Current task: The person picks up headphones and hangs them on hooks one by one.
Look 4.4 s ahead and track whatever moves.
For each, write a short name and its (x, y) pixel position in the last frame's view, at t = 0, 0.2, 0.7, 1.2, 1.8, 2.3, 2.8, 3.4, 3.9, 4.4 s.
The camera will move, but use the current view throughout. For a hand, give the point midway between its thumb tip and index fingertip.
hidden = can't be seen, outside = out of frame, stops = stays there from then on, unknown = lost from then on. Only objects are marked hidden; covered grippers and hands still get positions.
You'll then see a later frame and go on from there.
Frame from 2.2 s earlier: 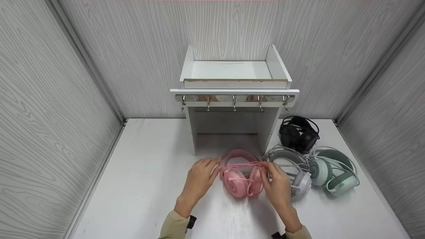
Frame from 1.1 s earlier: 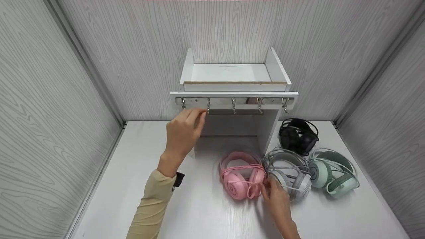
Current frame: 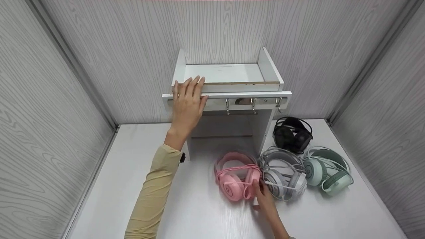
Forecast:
right hand: (255, 175) (256, 174) (252, 175) (249, 178) (247, 180) (246, 184) (246, 184) (245, 186) (246, 184) (247, 181)

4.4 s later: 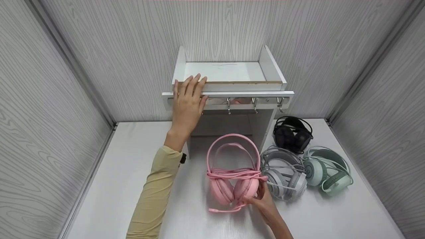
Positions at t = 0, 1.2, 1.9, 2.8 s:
pink headphones: (234, 173) (248, 166) (257, 163) (271, 160)
right hand: (247, 181) (261, 175) (270, 173) (283, 171)

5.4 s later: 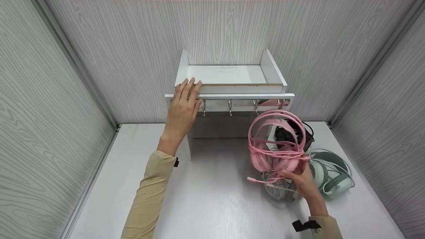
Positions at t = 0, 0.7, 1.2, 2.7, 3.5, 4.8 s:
right hand: (287, 157) (278, 149) (279, 148) (304, 168) (301, 175) (297, 180)

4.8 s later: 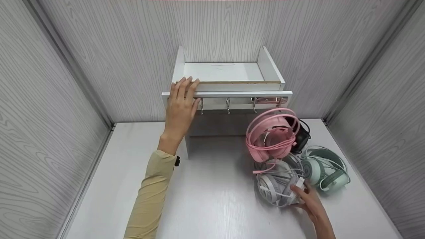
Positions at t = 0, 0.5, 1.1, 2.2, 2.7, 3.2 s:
light gray headphones: (279, 181) (274, 187) (268, 190) (259, 198) (249, 202) (235, 204)
right hand: (294, 177) (288, 185) (288, 183) (271, 171) (261, 172) (248, 175)

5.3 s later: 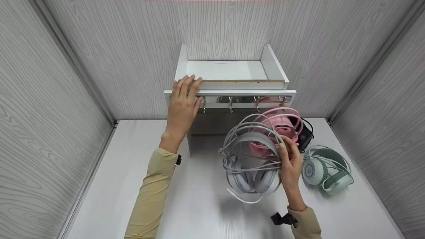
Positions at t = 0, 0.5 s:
light gray headphones: (252, 158) (257, 145)
right hand: (277, 138) (283, 126)

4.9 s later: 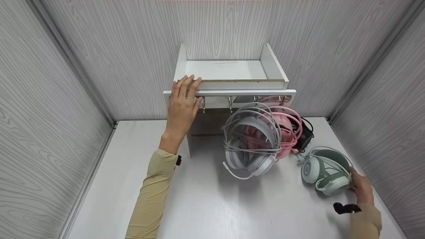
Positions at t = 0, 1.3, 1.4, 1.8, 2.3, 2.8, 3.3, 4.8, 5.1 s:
mint green headphones: (326, 171) (326, 174) (326, 176) (323, 178) (321, 183) (321, 185) (320, 192) (293, 203) (282, 205)
right hand: (345, 168) (352, 157) (351, 157) (347, 157) (346, 159) (345, 160) (344, 165) (316, 170) (305, 169)

